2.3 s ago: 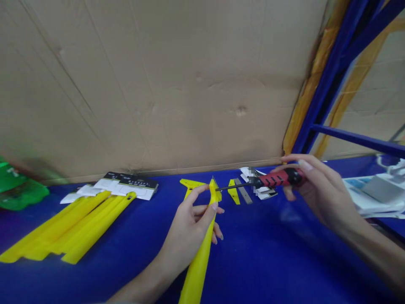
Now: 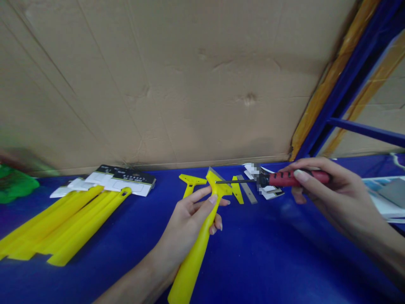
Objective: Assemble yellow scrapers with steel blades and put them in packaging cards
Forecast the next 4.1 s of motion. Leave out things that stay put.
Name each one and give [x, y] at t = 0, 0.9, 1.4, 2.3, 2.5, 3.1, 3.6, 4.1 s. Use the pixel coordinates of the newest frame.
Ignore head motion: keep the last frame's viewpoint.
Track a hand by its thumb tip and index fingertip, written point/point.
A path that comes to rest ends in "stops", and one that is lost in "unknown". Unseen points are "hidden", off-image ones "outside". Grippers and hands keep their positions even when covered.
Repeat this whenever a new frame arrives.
red and black screwdriver: [278, 179] [281, 177] [287, 163] [276, 210] [261, 218] [252, 224] stops
yellow scraper handle: [199, 236] [200, 238] [189, 230] [180, 190] [176, 187] [191, 198] [207, 197] [196, 196]
steel scraper blade: [219, 177] [224, 184] [216, 163] [215, 179] [210, 175] [228, 193] [247, 192] [252, 188]
small yellow clamp plate: hidden hidden hidden [211, 179] [207, 176] [222, 193] [236, 192] [224, 188]
left hand: [226, 193]/[217, 188] [221, 197]/[222, 196] [215, 187]/[217, 178] [198, 189]/[208, 182] [194, 184]/[203, 179] [206, 202]/[218, 197] [220, 203]/[229, 197] [212, 196]/[220, 192]
right hand: [292, 174]/[289, 166] [298, 175]/[300, 166] [309, 163]/[312, 158] [261, 195]/[273, 189] [250, 213]/[240, 200] [233, 188]/[236, 193] [237, 191]/[247, 198] [246, 186]/[250, 185]

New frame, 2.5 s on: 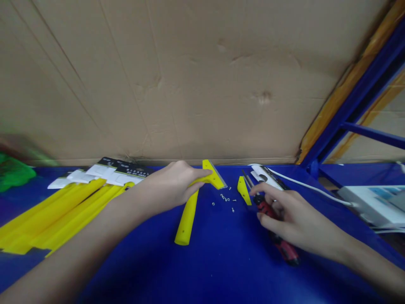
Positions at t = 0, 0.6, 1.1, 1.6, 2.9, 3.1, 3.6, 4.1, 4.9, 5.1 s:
red and black screwdriver: [272, 221] [262, 226] [262, 226] [262, 226] [262, 226] [262, 226] [262, 226] [262, 226] [251, 230] [260, 223]
yellow scraper handle: [184, 184] [199, 196] [218, 196] [206, 195] [197, 184] [197, 183] [201, 192] [175, 207] [180, 210] [184, 210]
steel scraper blade: [219, 174] [238, 193] [261, 193] [262, 189] [261, 198] [261, 200] [261, 200] hidden hidden hidden
small yellow clamp plate: [213, 175] [229, 192] [245, 193] [231, 188] [252, 182] [243, 184] [245, 190] [244, 186] stops
left hand: [203, 182]/[211, 177] [216, 201]/[228, 197] [231, 203]/[240, 198] [221, 195]/[229, 192] [213, 190]/[215, 192] [211, 190]/[214, 191] [215, 190]/[221, 189] [187, 179]/[188, 170] [191, 201]/[192, 192] [198, 203]/[200, 191]
right hand: [260, 215]/[250, 201] [246, 189]/[246, 193] [252, 192]/[259, 200] [256, 187]/[260, 186] [252, 178]/[251, 174] [244, 180]/[242, 174] [235, 180]/[237, 188] [243, 208]/[257, 207] [237, 208]/[240, 199] [245, 203]/[240, 191]

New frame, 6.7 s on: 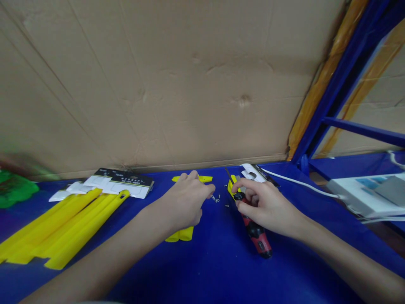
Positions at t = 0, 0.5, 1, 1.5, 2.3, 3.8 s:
red and black screwdriver: [251, 223] [252, 222] [252, 220] [251, 219] [254, 214] [255, 210]
yellow scraper handle: [178, 208] [180, 206] [173, 210] [190, 216] stops
left hand: [196, 207]/[206, 200] [195, 203]/[206, 204] [199, 188]/[196, 181] [202, 193]/[200, 184] [217, 189]/[227, 189] [214, 199]/[219, 205]
right hand: [240, 203]/[231, 197] [241, 201]/[233, 196] [241, 201]/[233, 195] [241, 202]/[234, 198] [244, 197]/[237, 193] [245, 192]/[239, 189]

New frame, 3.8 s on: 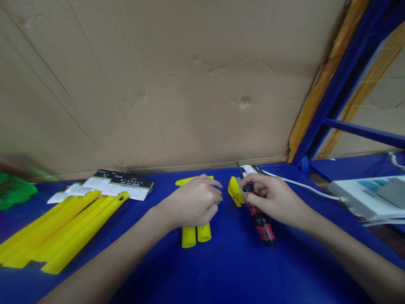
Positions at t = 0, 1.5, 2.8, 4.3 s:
red and black screwdriver: [256, 213] [242, 228] stops
yellow scraper handle: [89, 228] [119, 215] [217, 185] [280, 141]
black and white packaging card: [120, 184] [145, 181] [233, 181] [260, 175]
left hand: [214, 201]/[220, 207] [134, 201]/[147, 192] [224, 205]/[236, 169] [245, 174]/[246, 165]
right hand: [246, 194]/[240, 190] [231, 196]/[229, 192] [243, 178]/[253, 185] [297, 143]/[304, 147]

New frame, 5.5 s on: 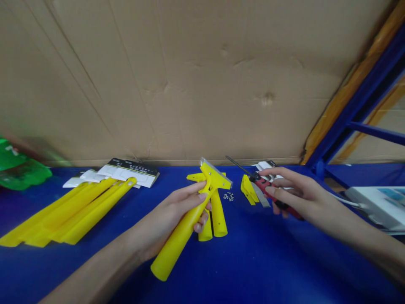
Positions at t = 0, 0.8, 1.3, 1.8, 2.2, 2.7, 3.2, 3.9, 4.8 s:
red and black screwdriver: [267, 187] [285, 201] [287, 198] [289, 195] [297, 192] [306, 186] [304, 186] [298, 185] [301, 184]
yellow scraper handle: [189, 221] [200, 222] [205, 223] [210, 230] [217, 241] [215, 243] [212, 231] stops
left hand: [213, 192]/[211, 194] [231, 194]/[219, 203] [238, 195]/[229, 200] [242, 196]/[230, 209] [248, 205]/[241, 214] [250, 206]/[241, 206] [249, 200]/[234, 193] [245, 195]/[234, 189] [246, 196]/[232, 190]
right hand: [262, 190]/[256, 179] [283, 201]/[275, 198] unknown

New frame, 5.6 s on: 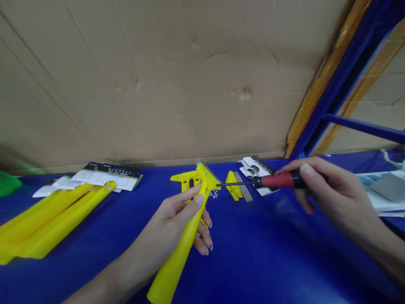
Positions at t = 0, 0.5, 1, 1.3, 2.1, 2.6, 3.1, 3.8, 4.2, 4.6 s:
red and black screwdriver: [271, 181] [274, 180] [277, 178] [289, 158] [274, 179] [272, 181] [276, 180] [278, 176] stops
yellow scraper handle: [185, 236] [186, 238] [183, 237] [187, 211] [175, 228] [178, 236] [190, 241] stops
left hand: [211, 194]/[207, 184] [213, 197]/[210, 188] [214, 196]/[209, 182] [200, 205]/[216, 185] [194, 192]/[191, 177] [203, 198]/[199, 183] [211, 201]/[207, 184] [212, 198]/[206, 185] [211, 200]/[209, 188] [218, 201]/[212, 190]
right hand: [291, 171]/[285, 168] [293, 172]/[291, 160] [290, 171]/[293, 161] [312, 159]/[312, 152] [289, 175]/[293, 168] [286, 174]/[288, 172] [294, 187]/[294, 178] [303, 173]/[300, 162] [302, 171]/[305, 150] [308, 169]/[298, 157]

